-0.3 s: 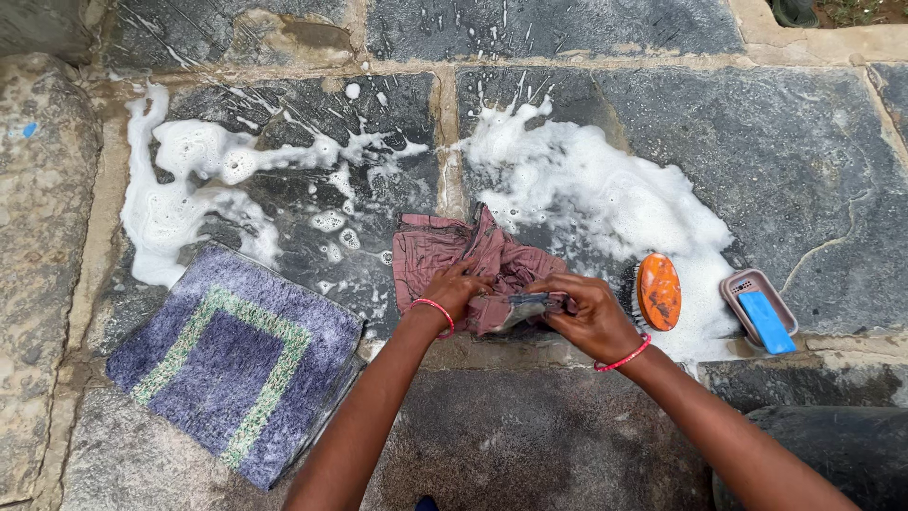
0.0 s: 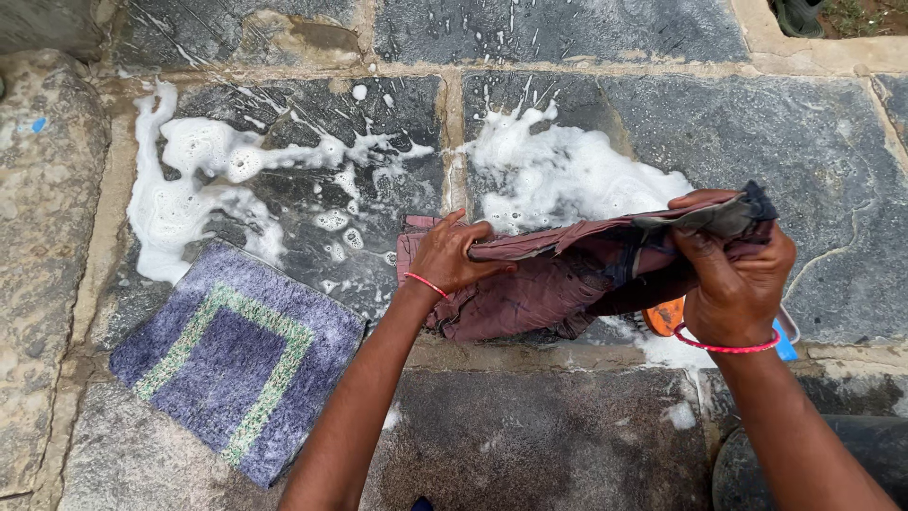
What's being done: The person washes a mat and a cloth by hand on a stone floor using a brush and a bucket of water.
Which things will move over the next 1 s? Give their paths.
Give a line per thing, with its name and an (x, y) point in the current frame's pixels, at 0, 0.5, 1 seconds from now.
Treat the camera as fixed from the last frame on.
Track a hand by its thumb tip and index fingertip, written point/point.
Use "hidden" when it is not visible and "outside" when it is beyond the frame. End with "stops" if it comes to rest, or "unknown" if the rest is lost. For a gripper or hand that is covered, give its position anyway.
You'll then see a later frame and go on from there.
maroon cloth shorts: (582, 273) (576, 249) (571, 54)
left hand: (504, 275)/(492, 247) (354, 223)/(371, 189) outside
right hand: (680, 223)/(687, 212) (723, 140)/(727, 137) (796, 69)/(787, 58)

